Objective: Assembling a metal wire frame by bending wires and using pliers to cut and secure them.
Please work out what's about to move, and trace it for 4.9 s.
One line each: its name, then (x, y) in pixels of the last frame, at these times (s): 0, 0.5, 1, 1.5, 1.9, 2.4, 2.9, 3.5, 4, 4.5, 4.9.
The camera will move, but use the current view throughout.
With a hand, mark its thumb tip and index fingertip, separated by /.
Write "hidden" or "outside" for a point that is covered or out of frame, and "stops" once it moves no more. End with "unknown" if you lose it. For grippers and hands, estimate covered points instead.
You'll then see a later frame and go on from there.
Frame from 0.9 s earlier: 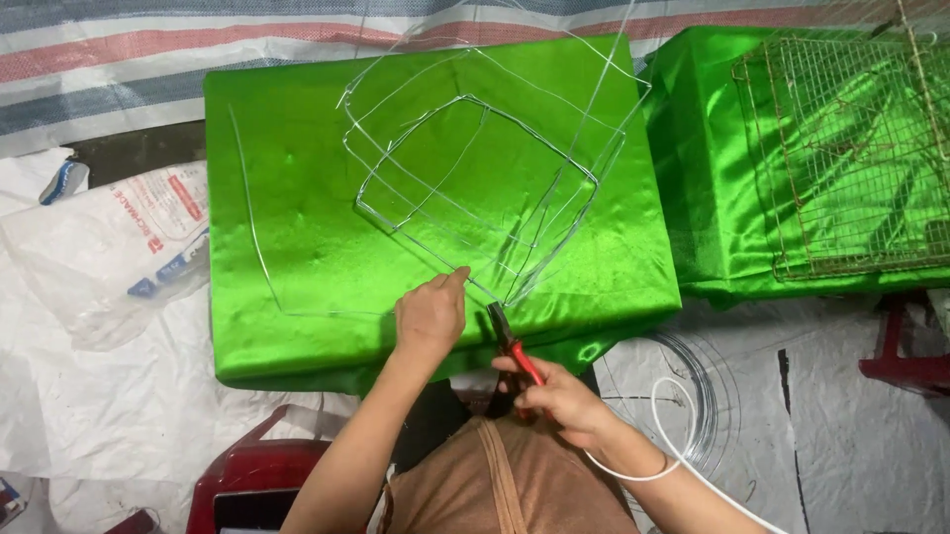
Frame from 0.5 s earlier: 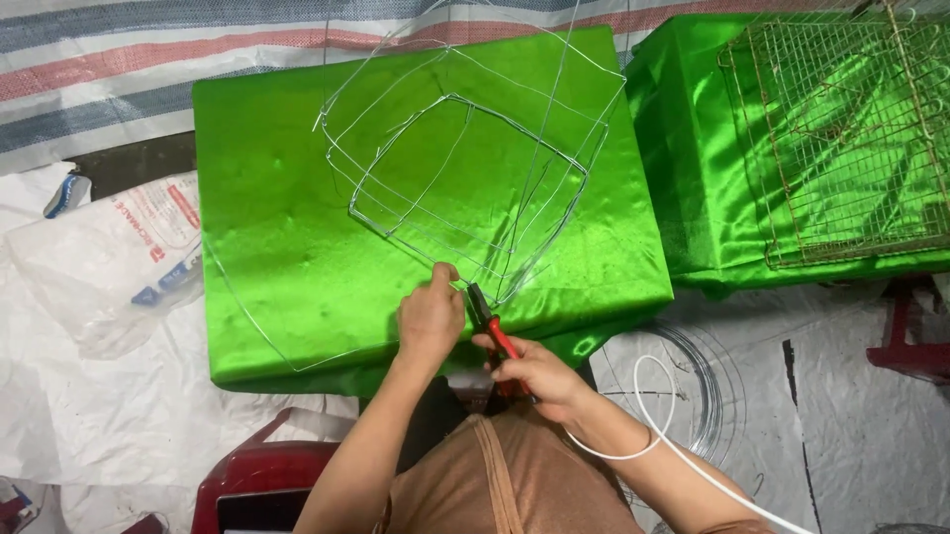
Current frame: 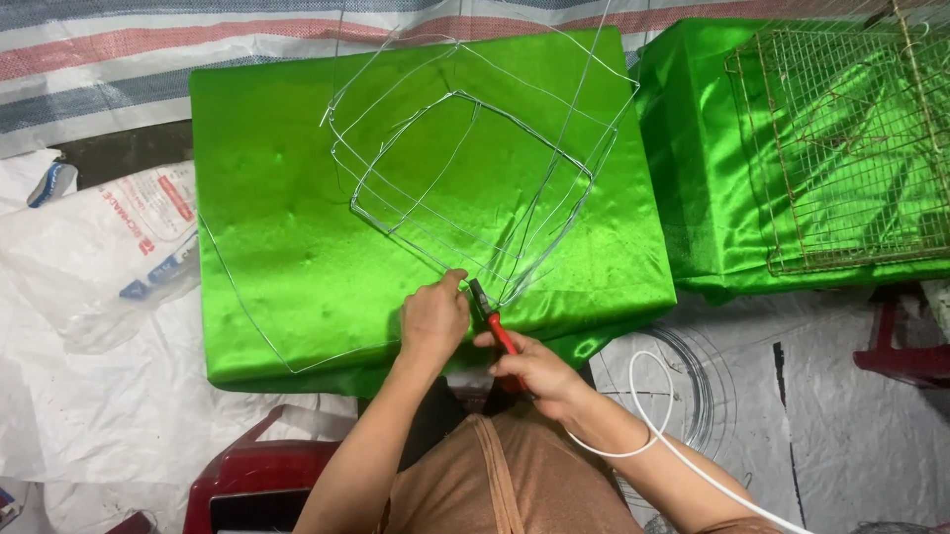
red and black pliers: (497, 329) (500, 329) (501, 328) (502, 331) (500, 333) (500, 335) (496, 352) (657, 246) (612, 222) stops
box-shaped silver wire frame: (475, 166) (475, 169) (475, 170) (476, 172) (477, 172) (476, 170) (473, 175) (473, 174) (473, 171) (465, 165) (445, 162)
long bent silver wire: (292, 371) (281, 350) (271, 301) (270, 295) (263, 295) (251, 307) (250, 283) (257, 266) (263, 276) (224, 232) (203, 194)
left hand: (460, 300)/(467, 279) (454, 298)/(470, 289) (448, 292)/(464, 294) (453, 294)/(465, 302) (458, 290)/(459, 313) (461, 293)/(463, 312) (449, 295)/(448, 296) (455, 315)/(452, 301) (463, 295)/(465, 291) (463, 290)/(466, 288) (410, 292)/(423, 279)
right hand: (492, 373)/(479, 340) (499, 374)/(485, 350) (502, 367)/(490, 347) (500, 360)/(496, 348) (499, 361)/(491, 351) (497, 358)/(489, 349) (503, 390)/(493, 379) (635, 281)/(648, 273) (586, 261)/(599, 250) (496, 323)/(498, 322) (491, 299)/(489, 289)

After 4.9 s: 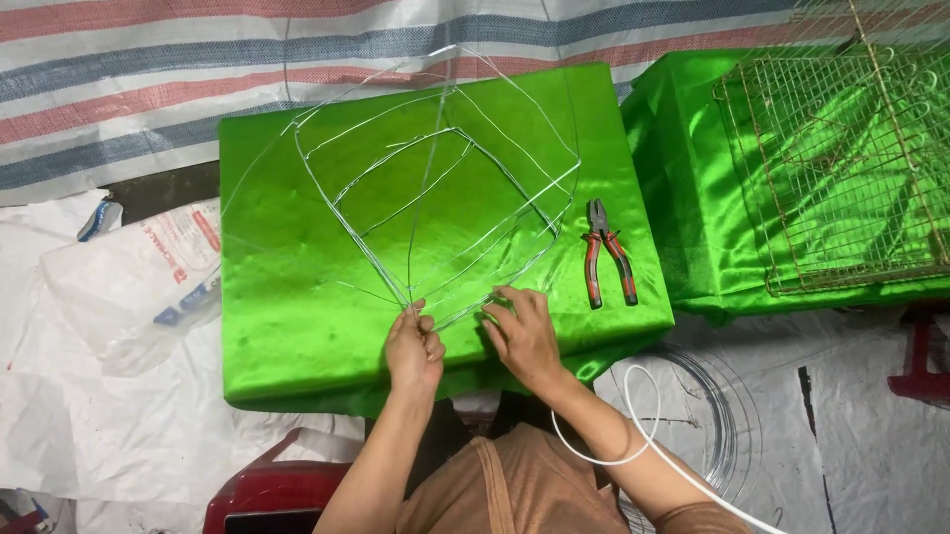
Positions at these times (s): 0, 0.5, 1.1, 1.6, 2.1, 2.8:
long bent silver wire: (221, 227) (223, 188) (193, 187) (173, 211) (205, 186) (205, 134)
left hand: (409, 315)/(422, 303) (386, 308)/(399, 300) (378, 310)/(390, 300) (386, 314)/(392, 301) (385, 321)/(378, 307) (372, 286)/(339, 249)
right hand: (486, 321)/(484, 311) (514, 297)/(506, 290) (443, 274)/(438, 271) (444, 265)/(424, 270) (479, 283)/(472, 275) (540, 239)/(532, 232)

